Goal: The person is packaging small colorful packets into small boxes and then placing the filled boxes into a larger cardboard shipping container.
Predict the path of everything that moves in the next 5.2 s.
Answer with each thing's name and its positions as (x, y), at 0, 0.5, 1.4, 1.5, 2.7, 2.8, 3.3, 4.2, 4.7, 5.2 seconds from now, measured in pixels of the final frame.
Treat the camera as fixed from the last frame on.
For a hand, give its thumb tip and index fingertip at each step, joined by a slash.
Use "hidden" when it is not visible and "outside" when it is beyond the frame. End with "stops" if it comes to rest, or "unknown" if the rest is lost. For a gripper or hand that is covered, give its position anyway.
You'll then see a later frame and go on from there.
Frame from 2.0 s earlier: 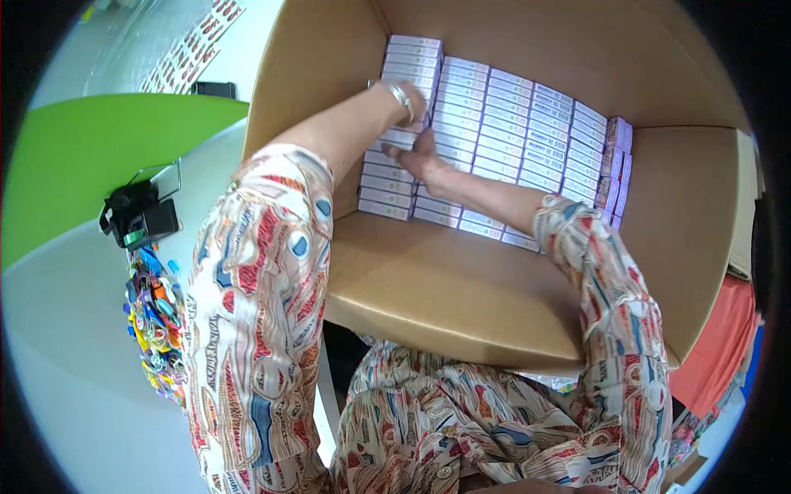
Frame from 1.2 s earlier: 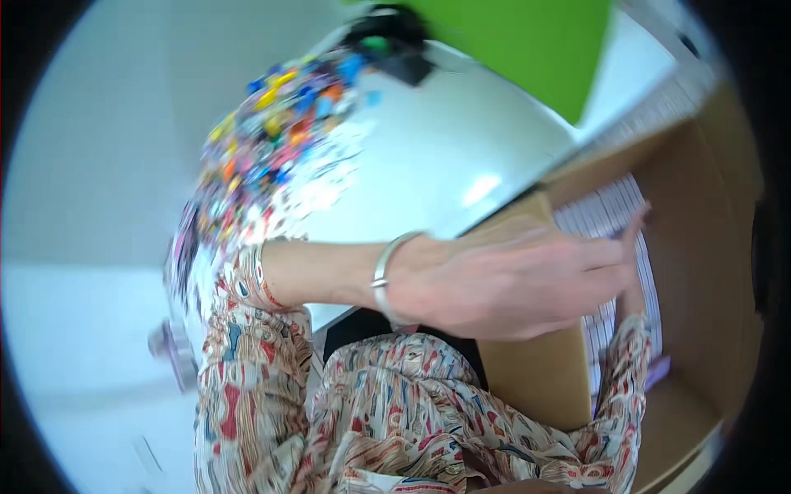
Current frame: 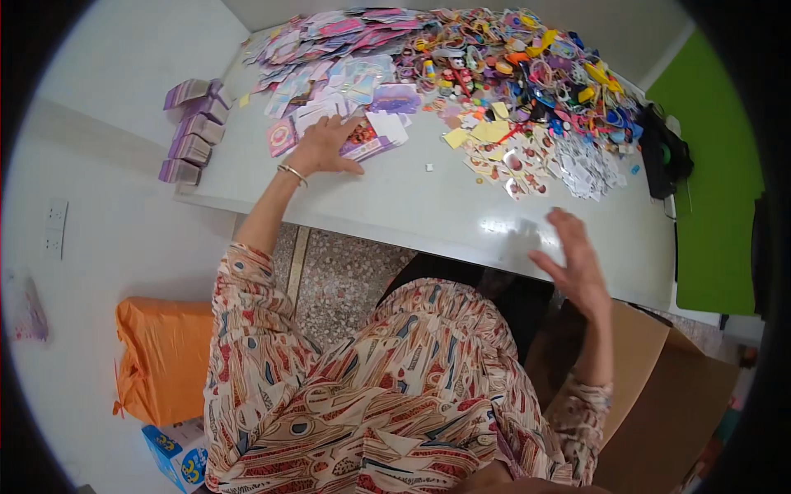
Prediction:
purple printed small box: (367, 136) (369, 136) (475, 184) (474, 180) (493, 213) (492, 214) (491, 229) (509, 247) (514, 250) (511, 255)
left hand: (353, 167)/(352, 122) (355, 163)/(359, 123) (487, 199)/(486, 192) (479, 195)/(477, 184) (487, 184)/(492, 156) (486, 184)/(492, 159) (484, 196)/(489, 189) (490, 239)/(513, 205) (511, 209)/(512, 209) (503, 216)/(506, 210)
right hand: (536, 255)/(551, 216) (491, 235)/(502, 211) (459, 218)/(517, 186) (453, 215)/(509, 182) (485, 223)/(488, 203) (490, 228)/(489, 203) (502, 230)/(494, 218) (510, 245)/(506, 242) (515, 244)/(510, 243) (511, 252)/(507, 247)

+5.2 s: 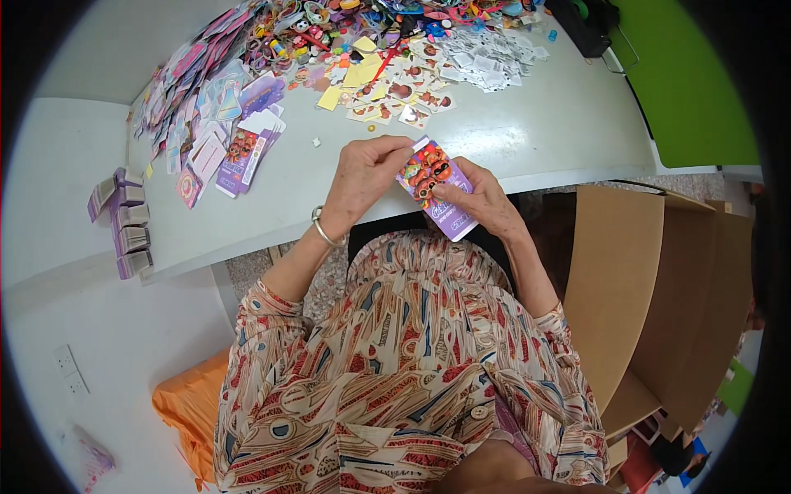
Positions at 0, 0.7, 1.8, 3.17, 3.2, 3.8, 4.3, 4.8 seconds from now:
purple printed small box: (439, 189) (448, 197) (469, 133) (435, 138) (438, 139) (434, 146) (445, 139) (452, 143)
purple picture card: (261, 93) (261, 93) (261, 93) (272, 55) (283, 49) (416, 127) hidden hidden
left hand: (409, 153)/(413, 144) (408, 180)/(416, 162) (366, 104)/(352, 90) (268, 60)/(261, 58) (275, 53)/(271, 51) (414, 107)/(420, 95) (323, 96)/(310, 90) (427, 124)/(431, 117)
right hand: (434, 187)/(435, 181) (435, 193)/(442, 184) (463, 167)/(495, 118) (441, 174)/(462, 125) (442, 174)/(464, 125) (443, 183)/(461, 128) (451, 176)/(475, 123) (456, 180)/(480, 127)

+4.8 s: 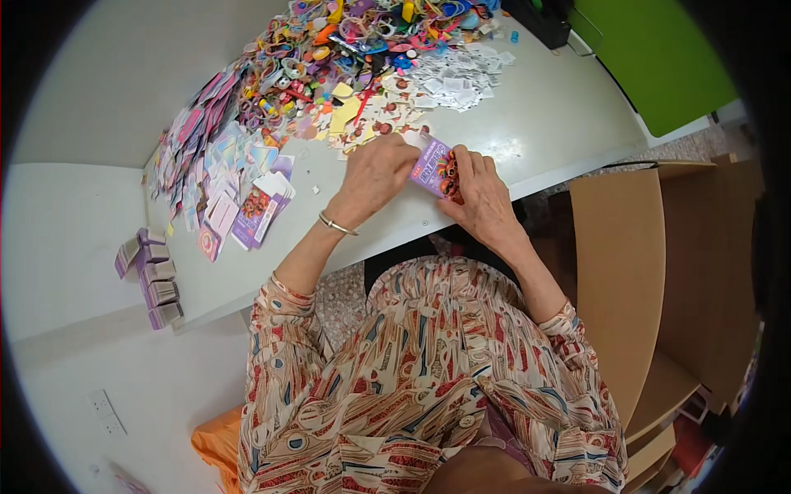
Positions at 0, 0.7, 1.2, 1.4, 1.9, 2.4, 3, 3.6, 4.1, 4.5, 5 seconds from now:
purple printed small box: (438, 168) (486, 156) (473, 156) (472, 156) (473, 152) (451, 163) (467, 141) (454, 153) (440, 150) (453, 148) (404, 168)
small white packet: hidden hidden hidden (430, 85) (429, 87) (435, 139) hidden hidden hidden hidden hidden
lilac hair tie with green charm: hidden hidden hidden hidden hidden hidden hidden (327, 79) (348, 92) (365, 87) (407, 89)
black hair tie with yellow charm: hidden hidden hidden hidden hidden hidden hidden hidden (377, 120) (390, 108) (432, 111)
pale pink hair tie: hidden hidden hidden hidden hidden hidden hidden hidden hidden (379, 100) (418, 102)
left hand: (409, 156)/(412, 148) (407, 88)/(405, 89) (425, 90)/(420, 82) (428, 91)/(422, 85) (427, 93)/(420, 91) (430, 148)/(438, 150) (349, 75)/(338, 73) (311, 74)/(310, 76) (340, 87)/(337, 90) (361, 75)/(364, 77) (402, 74)/(408, 78)
right hand: (448, 202)/(460, 147) (485, 191)/(512, 144) (480, 190)/(501, 145) (479, 191)/(500, 145) (476, 190)/(498, 146) (462, 195)/(474, 148) (448, 173)/(486, 129) (443, 180)/(475, 135) (446, 183)/(469, 136) (455, 185)/(478, 138) (421, 204)/(418, 135)

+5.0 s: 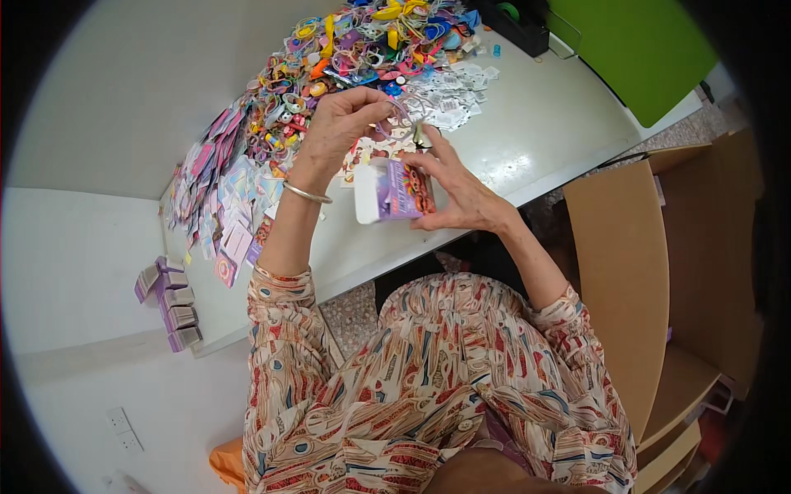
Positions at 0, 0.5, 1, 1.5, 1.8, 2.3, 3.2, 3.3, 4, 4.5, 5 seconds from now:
purple printed small box: (398, 190) (442, 146) (479, 123) (452, 139) (446, 141) (440, 151) (440, 154) (448, 153) (447, 160) (448, 160) (461, 152)
lilac hair tie with green charm: (392, 116) (375, 130) (400, 137) (414, 139) (400, 132) (397, 122) (407, 136) (400, 134) (404, 147) (415, 139) (332, 126)
black hair tie with yellow charm: (419, 133) (435, 136) (450, 138) (434, 150) (438, 142) (446, 128) stops
pale pink hair tie: (403, 127) (391, 134) (422, 137) (427, 145) (413, 142) (405, 141) (423, 129) (417, 130) (422, 139) (428, 145) (414, 171)
left hand: (385, 103)/(392, 105) (365, 123)/(365, 126) (393, 130)/(397, 132) (417, 132)/(421, 128) (397, 121)/(404, 118) (389, 115)/(392, 111) (396, 135)/(398, 136) (386, 131)/(390, 130) (389, 135)/(392, 133) (401, 137)/(404, 123) (319, 113)/(322, 107)
right hand: (417, 222)/(408, 158) (452, 191)/(453, 133) (479, 149)/(464, 116) (451, 156)/(442, 128) (447, 159)/(449, 131) (451, 188)/(463, 132) (446, 187)/(466, 133) (448, 185)/(468, 133) (447, 189)/(466, 140) (446, 193)/(468, 142) (452, 185)/(480, 137)

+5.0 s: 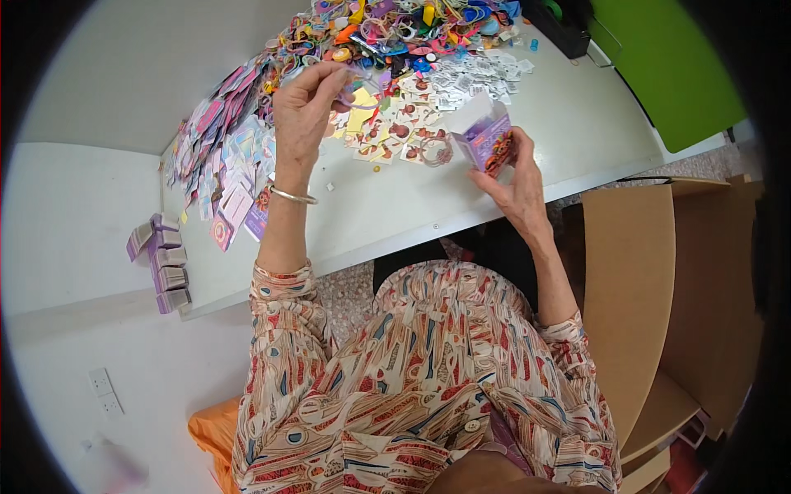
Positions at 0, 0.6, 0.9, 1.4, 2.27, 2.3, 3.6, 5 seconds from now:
purple printed small box: (487, 141) (541, 152) (501, 168) (478, 154) (476, 157) (476, 158) (481, 178) (480, 178)
lilac hair tie with green charm: (358, 91) (334, 153) stops
pale pink hair tie: (435, 152) (440, 134) (468, 144) hidden hidden hidden hidden hidden
red plastic stick toy: (378, 101) (378, 101) (378, 101) (388, 87) (445, 143) (447, 145) hidden hidden
left hand: (344, 77)/(348, 71) (448, 151)/(442, 144) (460, 139)/(460, 133) (399, 105)/(398, 100) (415, 139)/(412, 137) (421, 143)/(419, 140) (466, 181)/(472, 160) (470, 171)/(474, 158)
right hand: (473, 172)/(509, 128) (525, 177)/(563, 143) (508, 198)/(528, 150) (478, 189)/(506, 141) (475, 188)/(501, 141) (474, 188)/(500, 142) (467, 195)/(491, 146) (460, 195)/(489, 140)

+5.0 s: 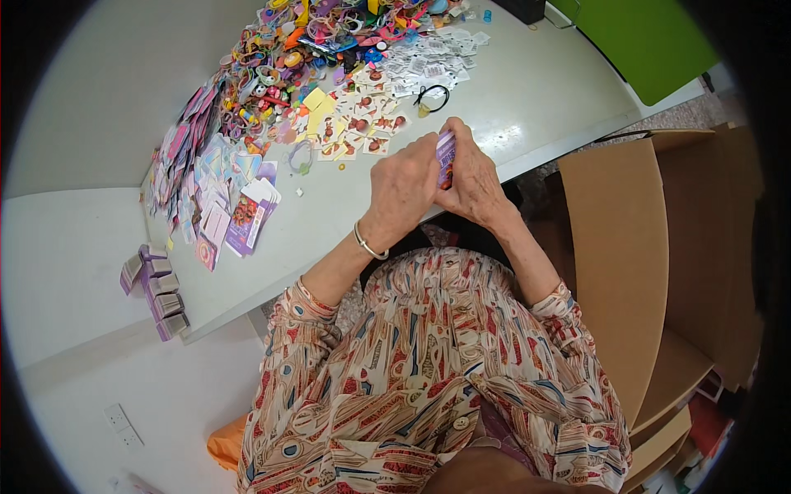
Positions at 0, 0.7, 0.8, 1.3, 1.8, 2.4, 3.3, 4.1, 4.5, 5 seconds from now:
purple printed small box: (445, 161) (444, 160) (441, 162) (445, 164) (460, 143) (532, 108) stops
purple printed small box: (245, 219) (245, 219) (245, 219) (245, 219) (245, 219) (249, 204) (393, 170) (406, 202) (407, 212) (413, 207)
left hand: (434, 155)/(437, 141) (422, 153)/(428, 144) (421, 153)/(428, 144) (428, 171)/(431, 151) (414, 161)/(401, 139) (275, 223)/(241, 192) (377, 186)/(378, 160) (391, 200)/(384, 165) (396, 213)/(398, 157) (408, 212)/(387, 152)

